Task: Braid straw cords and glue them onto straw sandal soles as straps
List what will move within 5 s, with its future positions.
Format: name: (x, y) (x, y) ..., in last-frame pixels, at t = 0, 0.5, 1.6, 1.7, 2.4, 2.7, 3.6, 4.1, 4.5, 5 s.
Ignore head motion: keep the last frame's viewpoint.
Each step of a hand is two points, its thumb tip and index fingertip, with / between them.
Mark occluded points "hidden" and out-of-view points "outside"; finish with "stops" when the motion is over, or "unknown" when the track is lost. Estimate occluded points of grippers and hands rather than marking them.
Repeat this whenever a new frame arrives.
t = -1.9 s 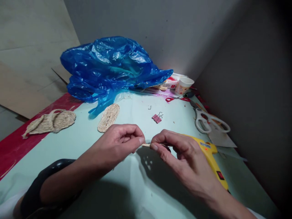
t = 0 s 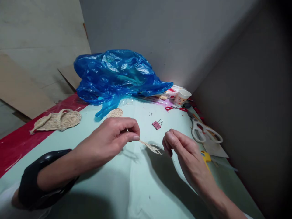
braided straw cord: (142, 142) (142, 145) (146, 135) (139, 139) (137, 138) (147, 148) (154, 149) (154, 148) (152, 146) (155, 144)
left hand: (138, 133)/(137, 142) (139, 136)/(139, 145) (146, 122)/(148, 135) (143, 121)/(148, 130) (148, 130)/(148, 142) (151, 148)/(153, 156) (154, 147)/(152, 162) (153, 147)/(148, 162) (153, 145)/(155, 153) (155, 142)/(157, 149)
right hand: (166, 132)/(173, 152) (148, 148)/(148, 158) (153, 142)/(146, 152) (145, 151)/(142, 166) (157, 143)/(149, 143) (159, 143)/(155, 136) (161, 141)/(162, 138) (164, 143)/(162, 143) (164, 142)/(167, 139) (162, 142)/(173, 140)

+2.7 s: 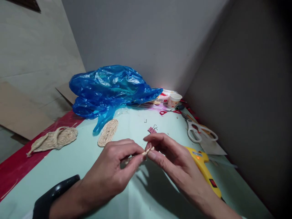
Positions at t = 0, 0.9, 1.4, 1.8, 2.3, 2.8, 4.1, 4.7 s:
braided straw cord: (139, 156) (145, 156) (145, 155) (143, 153) (145, 152) (145, 150) (146, 156) (145, 155)
left hand: (143, 155)/(147, 163) (145, 154)/(144, 169) (143, 155)/(141, 170) (144, 153)/(147, 160) (146, 149)/(148, 156) (145, 149)/(146, 155) (145, 151)/(150, 159) (143, 152)/(149, 151)
right hand: (149, 149)/(146, 143) (150, 148)/(152, 144) (153, 149)/(152, 150) (152, 148)/(155, 145) (151, 148)/(161, 145) (149, 150)/(158, 150) (149, 155)/(157, 149) (150, 154)/(153, 154)

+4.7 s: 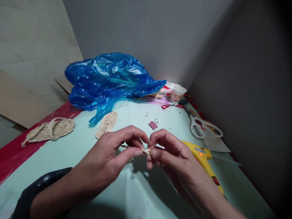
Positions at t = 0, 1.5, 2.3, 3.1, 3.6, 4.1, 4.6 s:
braided straw cord: (145, 150) (146, 139) (153, 141) (154, 140) (135, 141) (107, 109) (111, 124)
strapless woven straw sole: (107, 125) (107, 125) (107, 125) (107, 125) (107, 125) (107, 125) (107, 142)
left hand: (143, 147)/(149, 146) (148, 145)/(150, 149) (151, 157)/(150, 163) (143, 150)/(144, 157) (126, 150)/(122, 153) (94, 118)/(94, 121) (103, 131)/(104, 134)
right hand: (150, 149)/(154, 149) (147, 148)/(148, 161) (145, 143)/(149, 155) (158, 134)/(150, 142) (176, 123)/(175, 119) (122, 123)/(119, 124) (120, 125)/(120, 130)

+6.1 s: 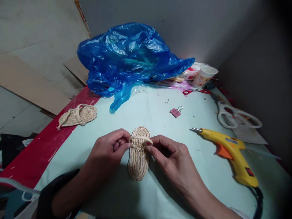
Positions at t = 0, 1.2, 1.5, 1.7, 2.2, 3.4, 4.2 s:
braided straw cord: (141, 138) (141, 136) (148, 131) (145, 154) hidden (186, 184) (169, 180)
large white-handled scissors: (234, 116) (234, 116) (234, 116) (234, 116) (234, 116) (234, 116) (227, 111)
left hand: (131, 142)/(130, 144) (131, 145)/(130, 147) (138, 156)/(135, 159) (145, 173)/(144, 153) outside (209, 163)/(194, 158) (189, 140)/(189, 149)
right hand: (149, 146)/(146, 149) (150, 143)/(150, 146) (165, 143)/(160, 147) (174, 160)/(165, 167) (254, 218)/(233, 208) (231, 164)/(235, 163) (225, 117)/(230, 114)

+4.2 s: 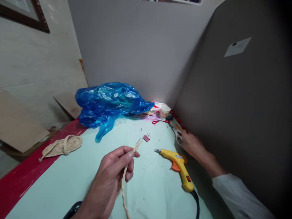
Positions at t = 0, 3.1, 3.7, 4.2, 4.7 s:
braided straw cord: (125, 173) outside (113, 201) (75, 193) (98, 168)
large white-handled scissors: (179, 135) outside (207, 186) (193, 185) (193, 185)
left hand: (134, 150)/(137, 156) (215, 192)/(217, 204) (138, 174)/(136, 171) (116, 161)/(119, 159) (112, 157)/(119, 148)
right hand: (178, 139)/(181, 137) outside (201, 189)/(197, 172) (121, 163)/(117, 168) (119, 161)/(117, 164)

